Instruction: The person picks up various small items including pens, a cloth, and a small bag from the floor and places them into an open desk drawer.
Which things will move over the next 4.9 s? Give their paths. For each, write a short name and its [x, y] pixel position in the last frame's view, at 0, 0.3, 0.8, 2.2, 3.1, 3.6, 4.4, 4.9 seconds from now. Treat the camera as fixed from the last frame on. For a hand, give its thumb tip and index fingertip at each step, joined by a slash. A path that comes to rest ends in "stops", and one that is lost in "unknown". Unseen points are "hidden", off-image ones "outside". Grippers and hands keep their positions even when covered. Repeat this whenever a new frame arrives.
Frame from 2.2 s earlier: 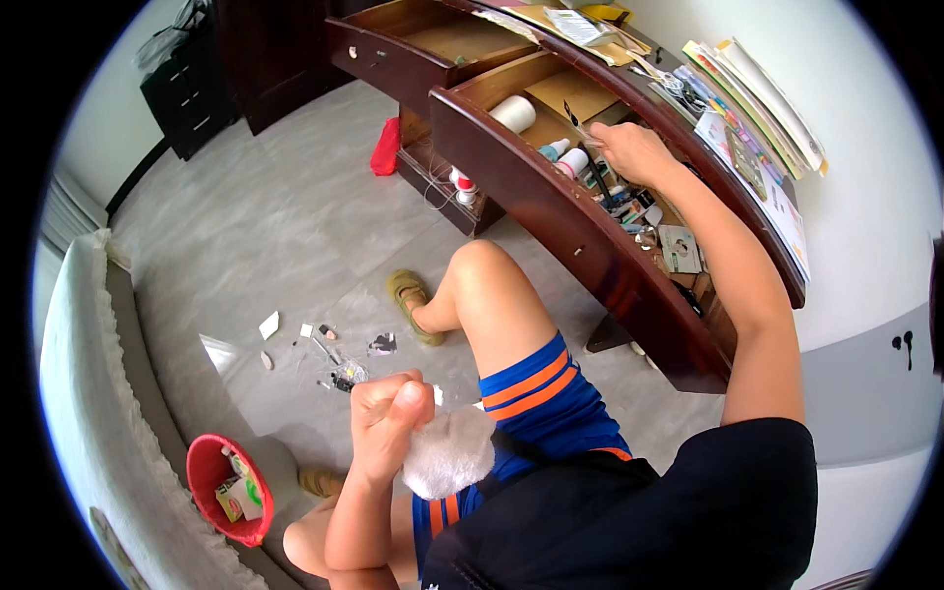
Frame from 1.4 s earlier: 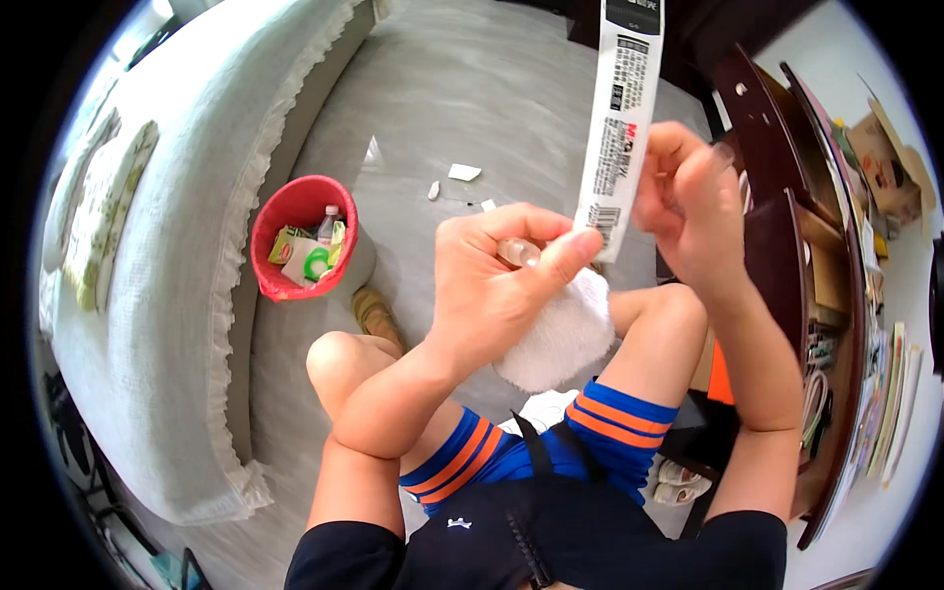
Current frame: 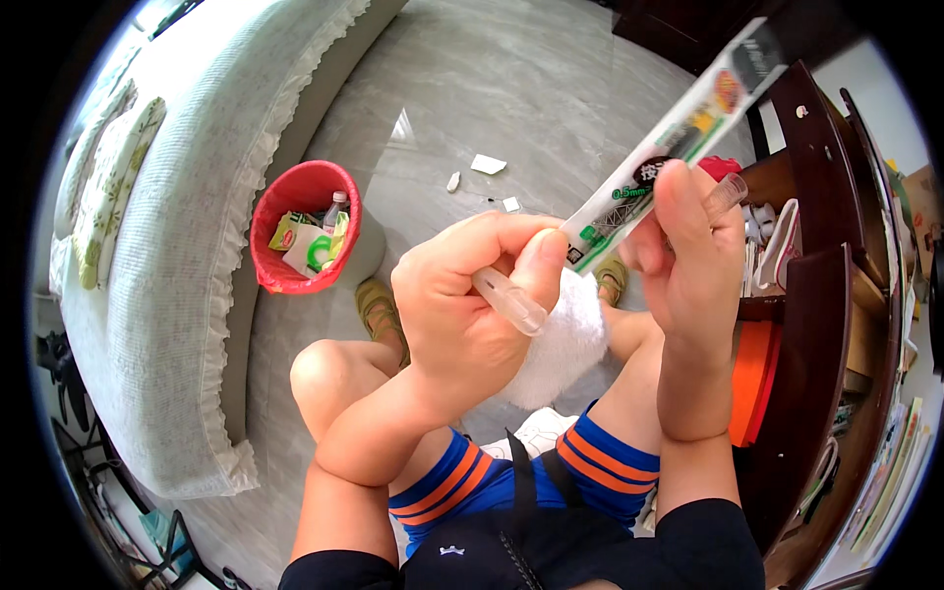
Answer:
pen refill wrapper: [671, 147] [664, 164] [699, 199] [706, 177] [716, 238] [711, 220] [718, 241] [685, 186]
clear pen front barrel: [510, 301] [495, 316] [527, 354] [506, 301] [554, 360] [503, 334] [568, 368] [557, 340]
clear pen rear barrel with clip: [723, 196] [744, 199] [752, 222] [746, 228] [769, 247] [781, 259] [804, 244] [745, 222]
white cloth: [561, 342] [568, 363] [575, 332] [559, 356] [582, 316] [569, 369] [578, 386] [576, 349]
left hand: [552, 238]/[556, 220] [580, 260]/[586, 235] [588, 287]/[583, 231] [576, 278]/[565, 262] [618, 332]/[607, 267] [583, 296]/[570, 287] [620, 329]/[616, 305] [587, 275]/[582, 269]
right hand: [666, 157]/[637, 207] [672, 169]/[633, 181] [697, 206]/[641, 187] [699, 184]/[674, 176] [752, 208]/[748, 211] [809, 235]/[746, 136] [793, 205]/[731, 174] [723, 192]/[659, 154]

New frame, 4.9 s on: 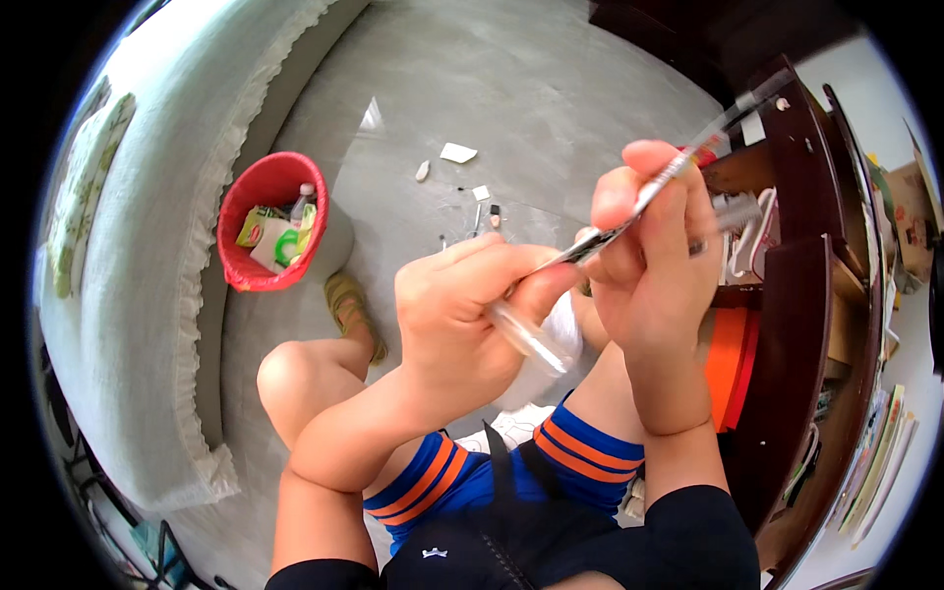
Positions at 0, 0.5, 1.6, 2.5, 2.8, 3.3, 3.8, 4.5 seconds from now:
pen refill wrapper: [664, 177] [684, 275] [674, 261] [645, 197] [669, 195] [656, 232] [647, 236] [632, 214]
clear pen front barrel: [528, 338] [542, 346] [538, 370] [527, 345] [547, 351] [545, 344] [545, 345] [515, 294]
clear pen rear barrel with clip: [727, 215] hidden [747, 304] [677, 244] [675, 261] [646, 281] [660, 297] [668, 281]
white cloth: [549, 347] [542, 374] [413, 253] [396, 255] [404, 270] [392, 262] [380, 274] hidden
left hand: [558, 270]/[553, 263] [601, 332]/[582, 242] [551, 275]/[553, 224] [521, 258]/[530, 222] [531, 259]/[542, 228] [513, 256]/[526, 237] [521, 260]/[520, 233] [493, 246]/[498, 226]
right hand: [705, 184]/[637, 144] [810, 257]/[741, 263] [622, 276]/[711, 237] [573, 234]/[621, 127] [563, 244]/[645, 124] [547, 259]/[620, 152] [563, 254]/[620, 169] [571, 248]/[625, 158]

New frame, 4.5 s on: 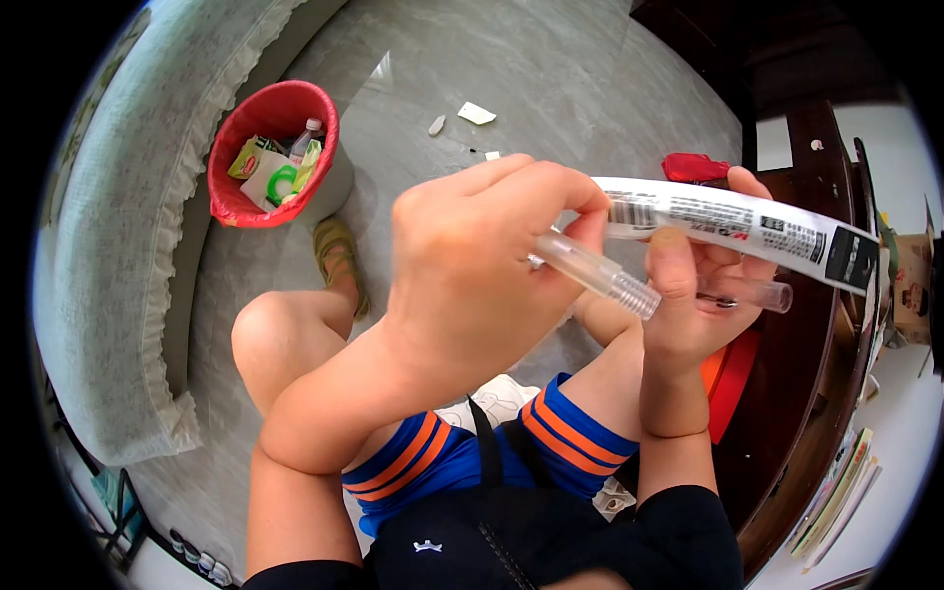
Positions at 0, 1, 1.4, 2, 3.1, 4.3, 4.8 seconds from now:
pen refill wrapper: [730, 220] [711, 184] [736, 196] [720, 181] [656, 289] [634, 398] [625, 403]
clear pen front barrel: [593, 273] [567, 305] [565, 305] [550, 235] hidden hidden hidden
clear pen rear barrel with clip: [743, 292] [747, 261] [744, 281] [729, 262] hidden [645, 459] [635, 470]
white cloth: hidden [530, 382] [543, 369] [528, 370] [452, 303] hidden hidden
left hand: [575, 214]/[594, 194] [610, 269]/[610, 231] [609, 276]/[623, 210] [608, 269]/[587, 237] [462, 282]/[446, 298] [537, 450]/[543, 426] [539, 447]/[548, 426]
right hand: [656, 236]/[724, 163] [685, 212]/[653, 240] [674, 225]/[648, 232] [664, 240]/[633, 210] [637, 305]/[609, 306] [589, 440]/[574, 441] [571, 457]/[566, 442]

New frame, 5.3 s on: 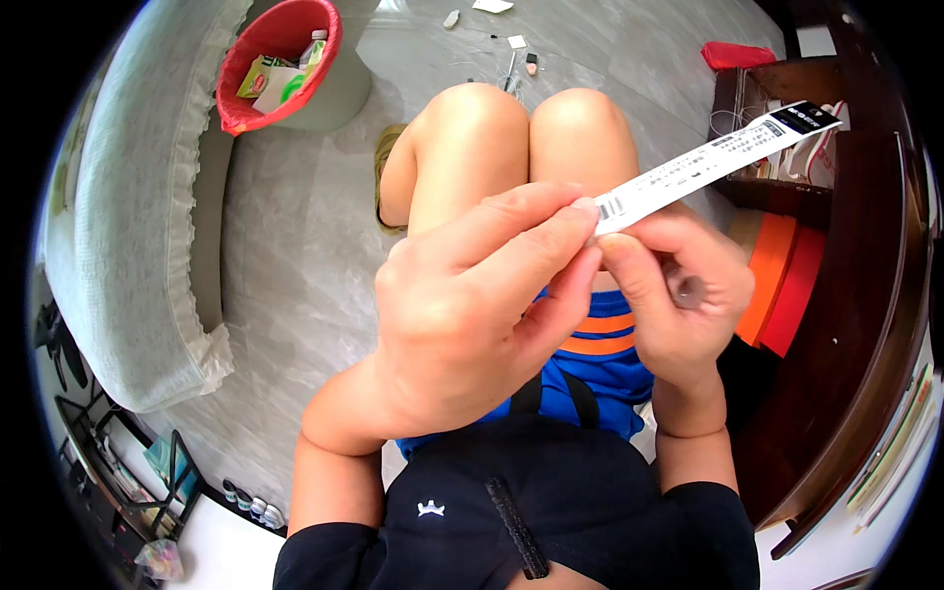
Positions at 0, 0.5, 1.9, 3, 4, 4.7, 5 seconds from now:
pen refill wrapper: [708, 162] [725, 101] [411, 103] [341, 107] [460, 124] [481, 134] [477, 137]
black ink pen refill: hidden hidden hidden [491, 179] [593, 152] [596, 145] [596, 140]
clear pen rear barrel with clip: [684, 286] [581, 332] hidden [584, 223] [629, 173] stops
left hand: [566, 252]/[592, 209] [530, 268]/[537, 259] [466, 201]/[488, 204] [364, 112]/[390, 108] [465, 140]/[458, 124] [471, 171]/[478, 159] [466, 176]/[473, 169]
right hand: [608, 233]/[612, 225] [567, 279]/[563, 266] [581, 197]/[552, 218] [529, 217]/[523, 227] [594, 172]/[592, 168] [596, 163]/[594, 160] [596, 161]/[594, 159]

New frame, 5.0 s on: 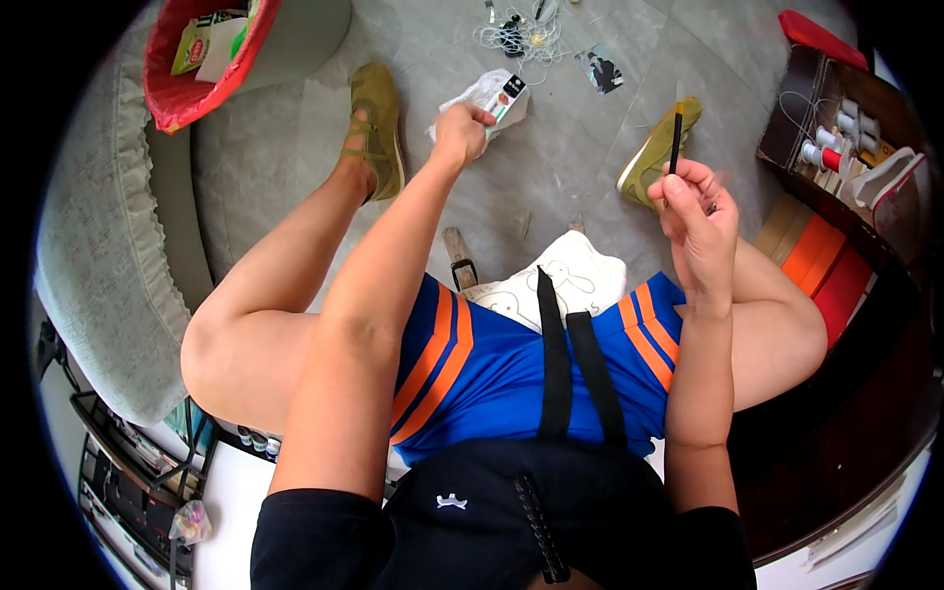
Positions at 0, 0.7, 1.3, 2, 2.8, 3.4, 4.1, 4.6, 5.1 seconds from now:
pen refill wrapper: [501, 100] [534, 34] [534, 34] [534, 34] [534, 34] hidden hidden hidden hidden
black ink pen refill: [676, 140] [694, 142] [707, 158] [900, 471] hidden hidden hidden hidden [925, 370]
clear pen front barrel: [525, 226] hidden hidden [734, 411] outside hidden hidden hidden hidden
clear pen rear barrel with clip: [714, 192] [721, 184] [729, 188] [869, 510] hidden hidden hidden hidden hidden
left hand: [481, 127]/[489, 118] [526, 221]/[529, 218] [536, 207]/[541, 203] [707, 382]/[758, 336] unknown
right hand: [672, 174]/[666, 164] [681, 163]/[671, 152] [693, 184]/[682, 168] [850, 460]/[884, 434] unknown

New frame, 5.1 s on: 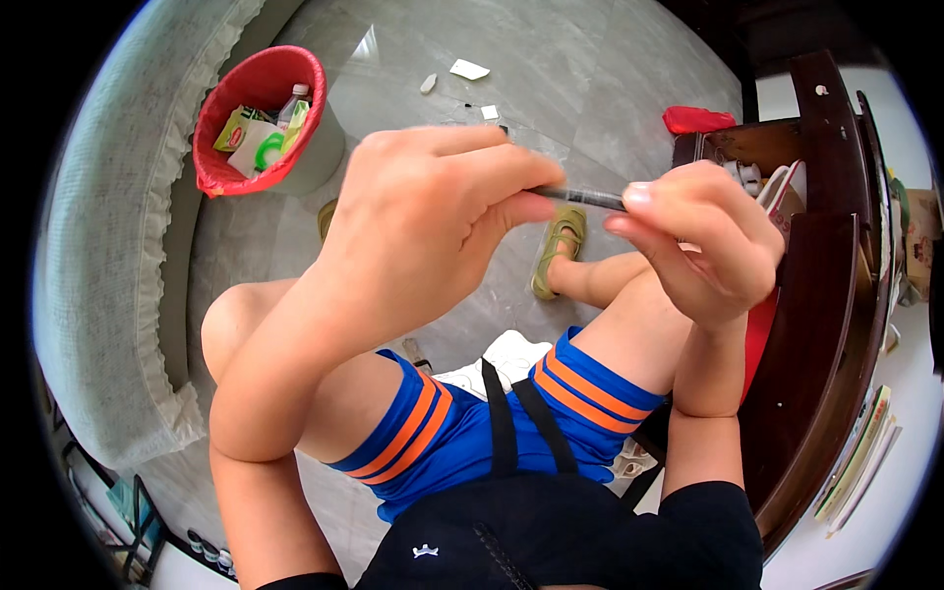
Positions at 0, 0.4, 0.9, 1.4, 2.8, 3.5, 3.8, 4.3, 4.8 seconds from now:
black ink pen refill: [587, 198] [584, 182] [598, 175] [600, 197] [641, 258] [626, 265] [630, 273] hidden hidden
clear pen front barrel: [563, 193] [557, 176] [571, 172] [575, 192] [609, 253] [591, 259] [602, 270] [613, 266] [585, 254]
clear pen rear barrel with clip: [643, 206] [669, 211] [679, 190] [655, 208] [690, 265] [684, 273] [679, 280] [685, 268] [756, 170]
left hand: [531, 195]/[539, 170] [509, 177]/[532, 147] [532, 185]/[552, 153] [557, 202]/[558, 166] [587, 284]/[567, 222] [580, 278]/[581, 216] [585, 291]/[585, 223] [545, 261]/[587, 224] [611, 271]/[595, 226]
right hand: [629, 207]/[647, 200] [619, 211]/[638, 168] [642, 194]/[665, 163] [664, 204]/[654, 203] [636, 293]/[707, 245] [634, 312]/[659, 228] [616, 307]/[669, 243] [646, 270]/[642, 245] [785, 141]/[758, 189]

